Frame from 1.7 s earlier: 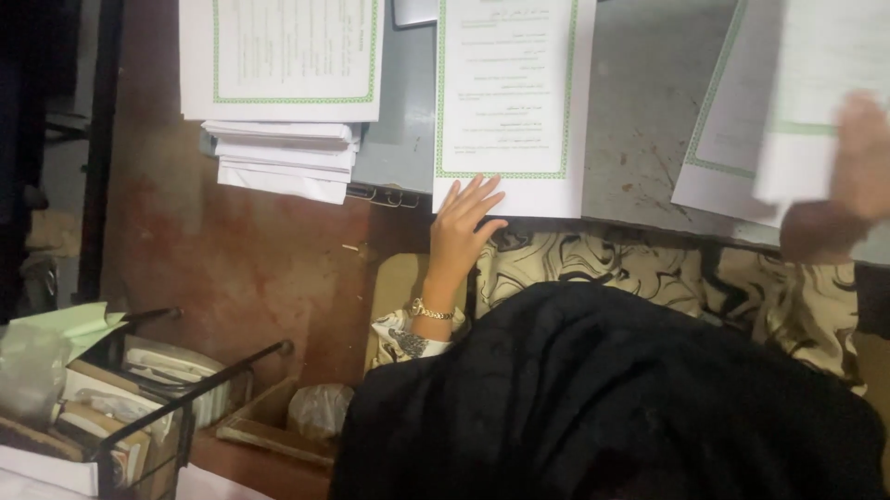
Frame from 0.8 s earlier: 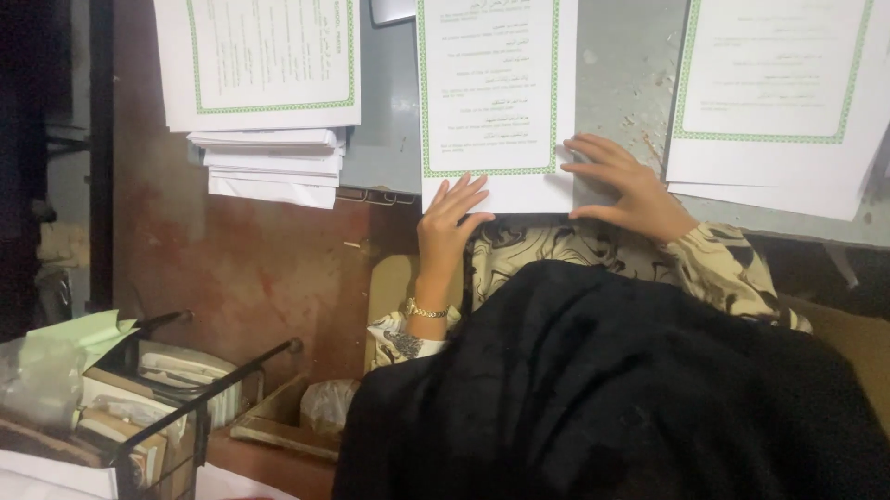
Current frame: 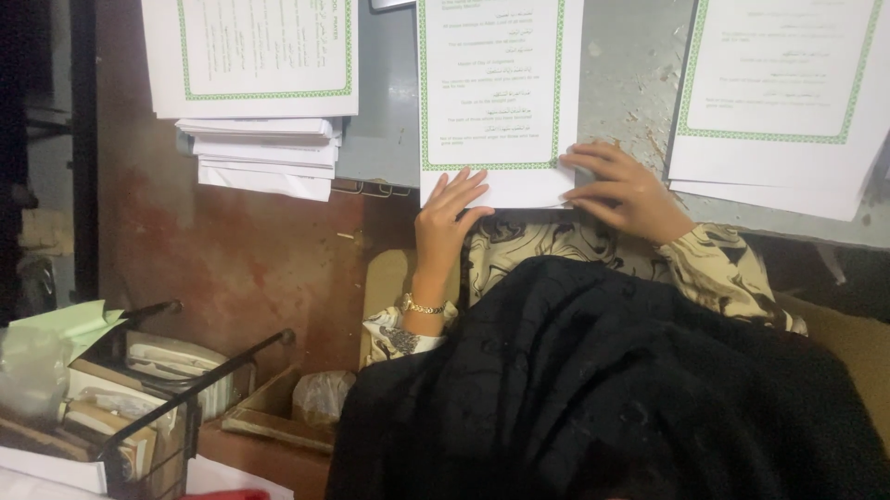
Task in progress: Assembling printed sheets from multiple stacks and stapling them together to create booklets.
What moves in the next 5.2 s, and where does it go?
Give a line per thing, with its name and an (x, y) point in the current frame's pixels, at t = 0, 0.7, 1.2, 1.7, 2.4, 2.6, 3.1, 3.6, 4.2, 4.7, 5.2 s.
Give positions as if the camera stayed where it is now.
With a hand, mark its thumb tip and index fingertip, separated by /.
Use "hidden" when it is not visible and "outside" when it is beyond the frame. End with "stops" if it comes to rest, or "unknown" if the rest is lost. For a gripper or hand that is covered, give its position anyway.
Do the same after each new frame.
green-bordered folded booklet: (499, 90) (496, 83) (493, 93) (430, 94) (432, 83) (433, 81) (441, 77) (444, 73) (457, 67) (435, 87) (421, 111)
left hand: (497, 210)/(490, 185) (451, 196)/(454, 166) (415, 189)/(418, 182) (398, 185)/(400, 172) (434, 197)/(433, 179) (437, 196)/(442, 182) (429, 191)/(434, 178) (406, 190)/(413, 180) (390, 187)/(403, 185) (389, 188)/(404, 218) (392, 189)/(405, 220)
right hand: (569, 205)/(563, 198) (552, 176)/(547, 176) (630, 130)/(649, 85) (508, 204)/(511, 152) (431, 212)/(443, 151) (436, 214)/(444, 157) (458, 191)/(446, 145) (475, 184)/(458, 148) (551, 148)/(524, 109) unknown

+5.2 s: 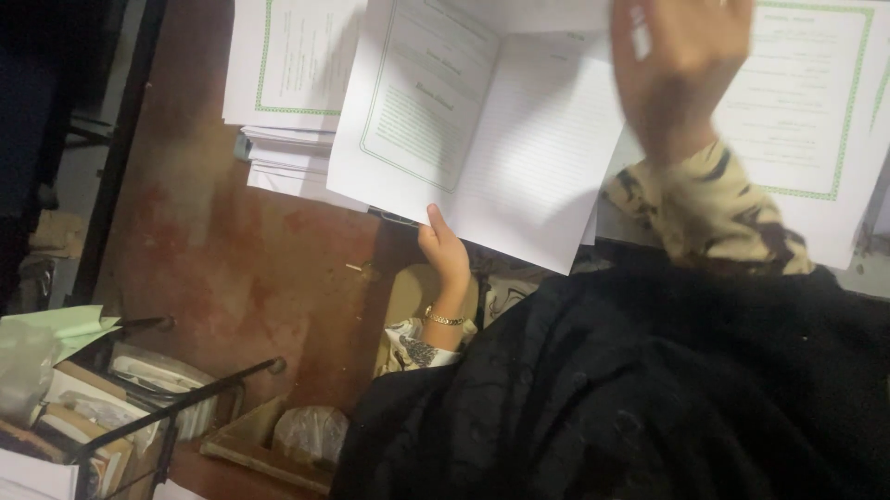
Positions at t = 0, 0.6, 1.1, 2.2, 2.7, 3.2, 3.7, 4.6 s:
green-bordered folded booklet: (480, 132) (491, 135) (541, 151) (874, 115) (787, 110) (775, 109) stops
left hand: (429, 210)/(437, 240) (404, 226)/(416, 208) (497, 220)/(467, 184) (525, 250)/(526, 219) (525, 245)/(524, 229) stops
right hand: outside/(613, 17) (551, 219)/(540, 184) (609, 179)/(574, 160) (847, 132)/(883, 123) (729, 237)/(734, 189) (627, 178)/(611, 170) (595, 241)/(596, 210) (590, 235)/(587, 229)

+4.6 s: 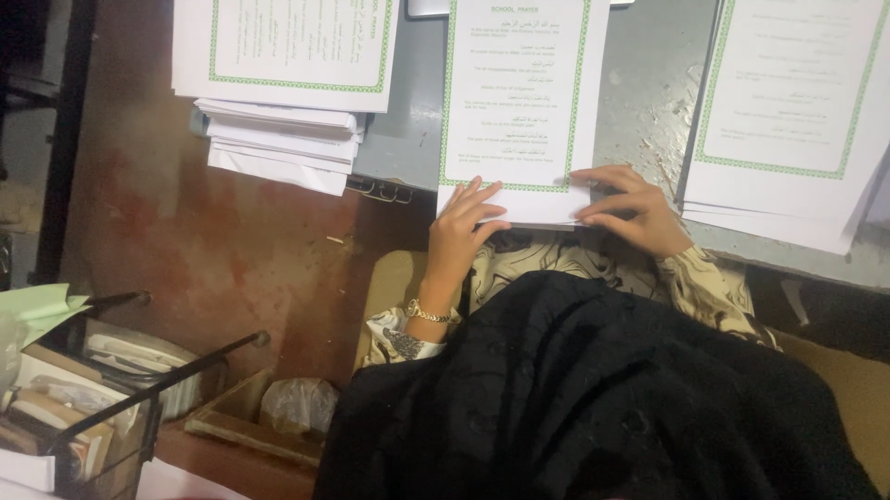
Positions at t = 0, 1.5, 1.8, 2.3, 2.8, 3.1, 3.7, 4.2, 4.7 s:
green-bordered folded booklet: (521, 106) (524, 102) (527, 106) (534, 116) (505, 109) (467, 113) (477, 104) (473, 103) (486, 102)
left hand: (514, 225)/(506, 212) (474, 207)/(486, 184) (460, 207)/(467, 173) (453, 197)/(463, 175) (432, 188)/(435, 183) (419, 193)/(421, 184) (444, 201)/(442, 190) (461, 211)/(456, 198) (474, 217)/(470, 201)
right hand: (579, 219)/(576, 213) (592, 192)/(587, 191) (573, 213)/(570, 210) (597, 187)/(600, 156) (627, 188)/(641, 130) (547, 226)/(551, 179) (511, 228)/(508, 193) (468, 217)/(461, 177) (487, 219)/(486, 166)

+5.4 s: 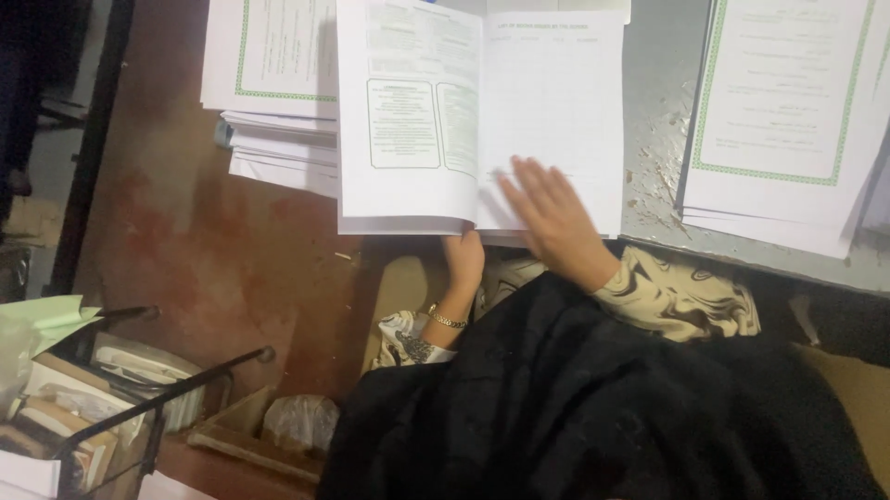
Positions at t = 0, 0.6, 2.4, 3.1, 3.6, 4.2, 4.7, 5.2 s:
green-bordered folded booklet: (481, 122) (479, 123) (523, 121) (494, 134) (528, 149) (549, 156) (708, 97) (782, 81)
left hand: (480, 209)/(471, 203) (464, 208)/(463, 211) (455, 207)/(452, 205) (414, 243)/(450, 248) (478, 215)/(447, 194) (493, 214)/(481, 200) (538, 271)/(539, 221) (529, 260)/(536, 226)
right hand: (515, 219)/(496, 179) (622, 188)/(607, 182) (830, 71)/(817, 37) (617, 199)/(594, 177) (611, 189)/(591, 180) (622, 203)/(637, 145) (745, 174)/(754, 193) (783, 187)/(749, 142)

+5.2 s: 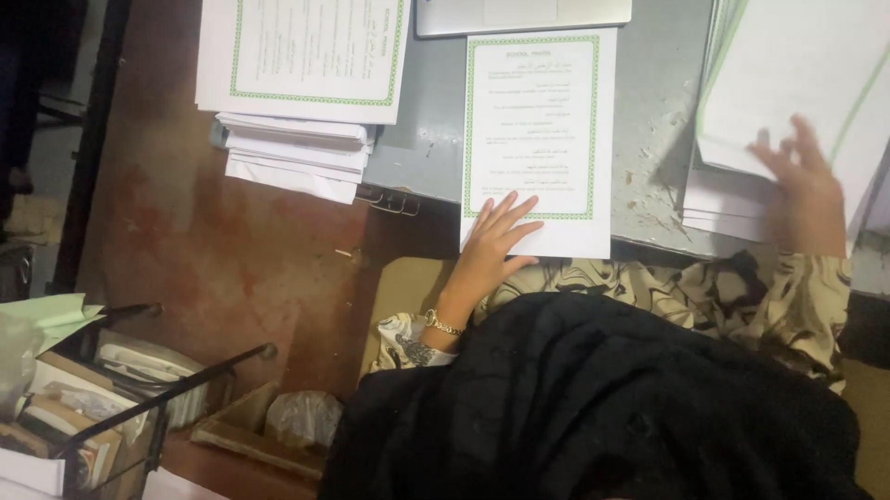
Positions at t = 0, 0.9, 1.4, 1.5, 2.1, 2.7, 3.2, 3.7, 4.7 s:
green-bordered folded booklet: (800, 76) (784, 94) stops
green-bordered folded booklet: (538, 142) (542, 130) (554, 139) (553, 135) (557, 116) (554, 113) (554, 110) (551, 104) (538, 108)
left hand: (535, 261)/(543, 226) (519, 233)/(538, 222) (547, 250)/(561, 241) (547, 249)/(558, 238) (531, 230)/(531, 213) (525, 228)/(527, 215) (515, 222)/(524, 202) (493, 210)/(491, 188) (475, 213)/(485, 180)
right hand: (798, 186)/(763, 140) (623, 172)/(606, 156) (604, 174)/(611, 139) (605, 170)/(619, 133) (610, 149)/(625, 133) (615, 174)/(609, 140) (620, 178)/(601, 144) (598, 181)/(590, 149) (592, 195)/(579, 173)

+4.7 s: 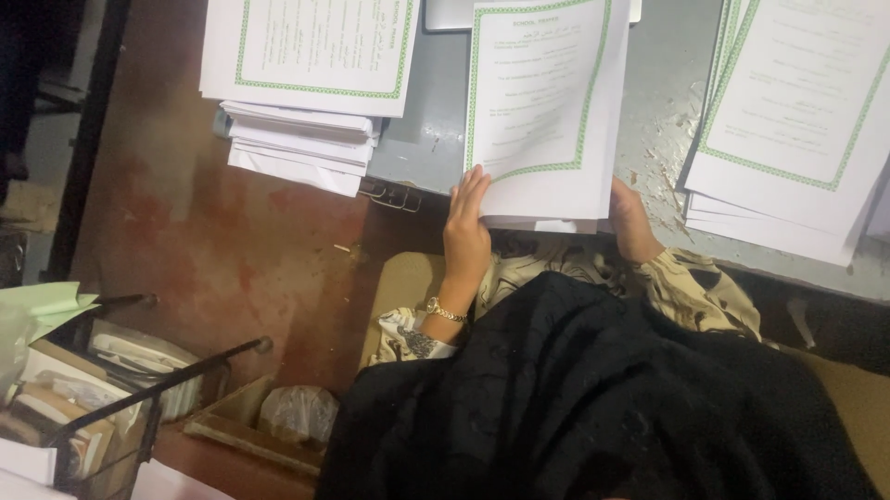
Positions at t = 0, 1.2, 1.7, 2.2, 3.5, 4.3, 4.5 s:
green-bordered folded booklet: (542, 106) (496, 112) (500, 109) (496, 108) (493, 111) (502, 117) (502, 115)
left hand: (477, 210)/(488, 176) (481, 204)/(488, 208) (478, 214)/(475, 196) (498, 211)/(476, 192) (500, 217)/(475, 198) (468, 201)/(462, 240) (464, 200)/(461, 237)
right hand: (595, 193)/(582, 172) (488, 224)/(492, 182) (504, 215)/(499, 177) (502, 225)/(504, 184) (527, 218)/(524, 180) (781, 22)/outside (805, 5)/outside

